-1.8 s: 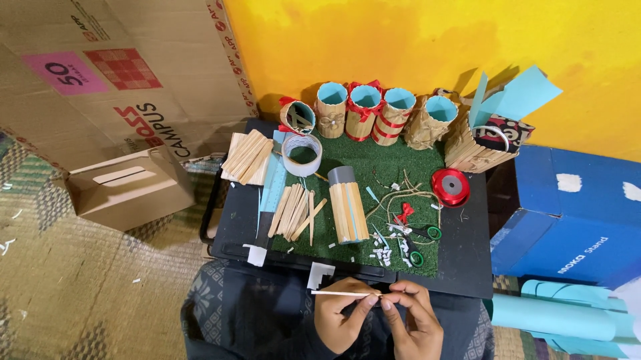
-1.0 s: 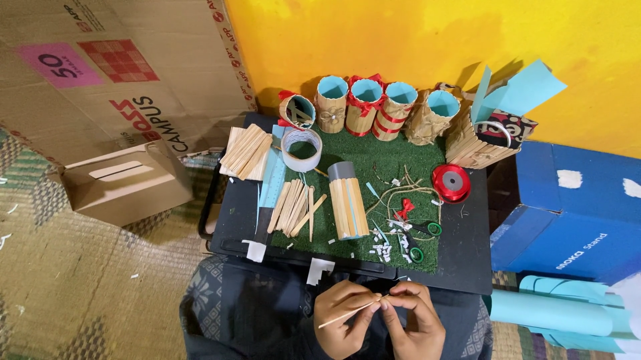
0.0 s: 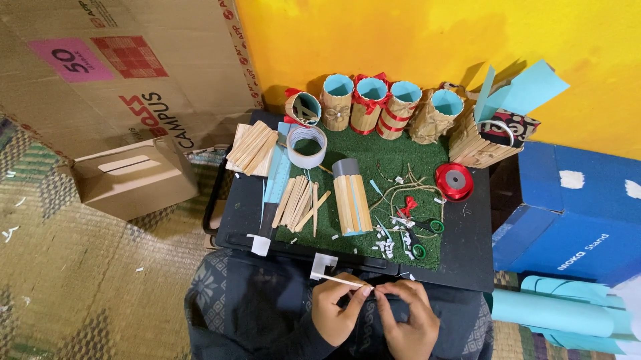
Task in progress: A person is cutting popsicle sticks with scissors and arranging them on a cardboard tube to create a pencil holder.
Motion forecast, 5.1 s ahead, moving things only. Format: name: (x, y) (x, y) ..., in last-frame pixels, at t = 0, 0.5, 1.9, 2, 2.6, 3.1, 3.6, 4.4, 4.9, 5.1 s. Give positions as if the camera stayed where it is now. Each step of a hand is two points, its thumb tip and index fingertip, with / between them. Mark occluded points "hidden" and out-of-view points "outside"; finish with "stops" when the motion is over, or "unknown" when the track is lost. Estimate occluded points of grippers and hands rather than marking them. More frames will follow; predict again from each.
thin wooden popsicle stick: (344, 281) (336, 302) (337, 330) (331, 333) (362, 281) (365, 256) stops
green-handled scissors: (414, 232) (414, 232) (414, 232) (414, 232) (414, 232) (414, 232) (422, 236) (449, 231) stops
left hand: (368, 285)/(370, 290) (364, 298)/(368, 298) (357, 322)/(361, 326) (352, 323)/(358, 325) (336, 294)/(341, 293) (327, 274)/(326, 275) (322, 279)/(324, 277) (326, 280)/(326, 274) (325, 281)/(320, 271) (311, 288)/(297, 286)
right hand: (379, 290)/(381, 286) (382, 298)/(392, 297) (380, 325)/(386, 301) (371, 330)/(380, 302) (385, 283)/(391, 277) (387, 257)/(391, 251) (425, 252)/(430, 225) (454, 246)/(448, 215) stops

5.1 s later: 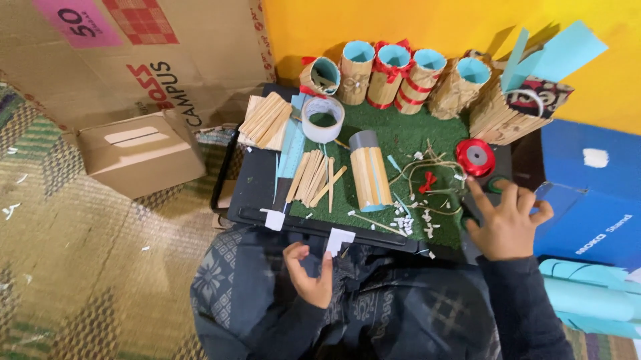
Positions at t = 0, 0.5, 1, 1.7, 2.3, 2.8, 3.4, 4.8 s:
green-handled scissors: (473, 198) (467, 208) (405, 276) (343, 282) stops
left hand: (324, 254)/(310, 252) (450, 203)/(446, 162) (314, 209)/(315, 202) (341, 249)/(339, 259) stops
right hand: (476, 217)/(471, 181) (466, 226)/(468, 189) (395, 286)/(398, 256) (335, 293)/(342, 271) (333, 288)/(341, 267) (333, 292)/(342, 270) (332, 292)/(341, 271) (335, 293)/(331, 281)

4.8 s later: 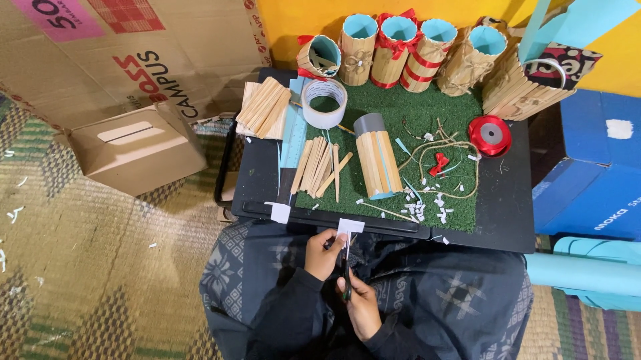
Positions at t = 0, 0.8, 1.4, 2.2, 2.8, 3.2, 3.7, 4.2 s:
green-handled scissors: (347, 269) (390, 269) (385, 249) (379, 243) (381, 244) (380, 246) (380, 243) (377, 249)
left hand: (344, 235)/(341, 246) (343, 236)/(343, 243) (355, 242)/(352, 238) (355, 246)/(353, 245) (354, 244)/(354, 237) (351, 239)/(352, 243) (353, 240)/(350, 249) (362, 256)/(359, 260)
right hand: (339, 280)/(335, 268) (398, 285)/(390, 265) (392, 261)/(387, 246) (390, 254)/(379, 246) (390, 257)/(379, 248) (392, 258)/(380, 249) (390, 254)/(383, 249) (392, 262)/(391, 266)

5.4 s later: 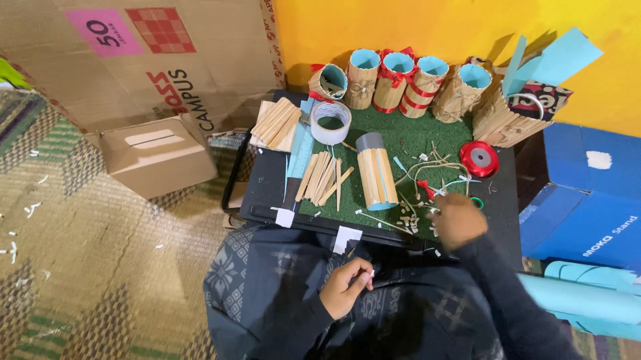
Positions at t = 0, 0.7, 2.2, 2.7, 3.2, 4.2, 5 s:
thin wooden popsicle stick: (387, 223) (387, 223) (379, 242) (391, 241) (406, 253) stops
small white tape snippet: (372, 273) (375, 276) (353, 243) (354, 247) hidden hidden hidden
left hand: (369, 274)/(370, 278) (369, 275)/(372, 284) (355, 241)/(358, 243) (354, 246)/(358, 252) (371, 270)/(376, 275) (363, 273)/(370, 275) (364, 280)/(368, 280)
right hand: (431, 212)/(435, 199) (375, 281)/(378, 280) (398, 247)/(397, 238) (394, 263)/(393, 264) (384, 276)/(380, 276) (376, 277)/(374, 275) (375, 280)/(375, 279)

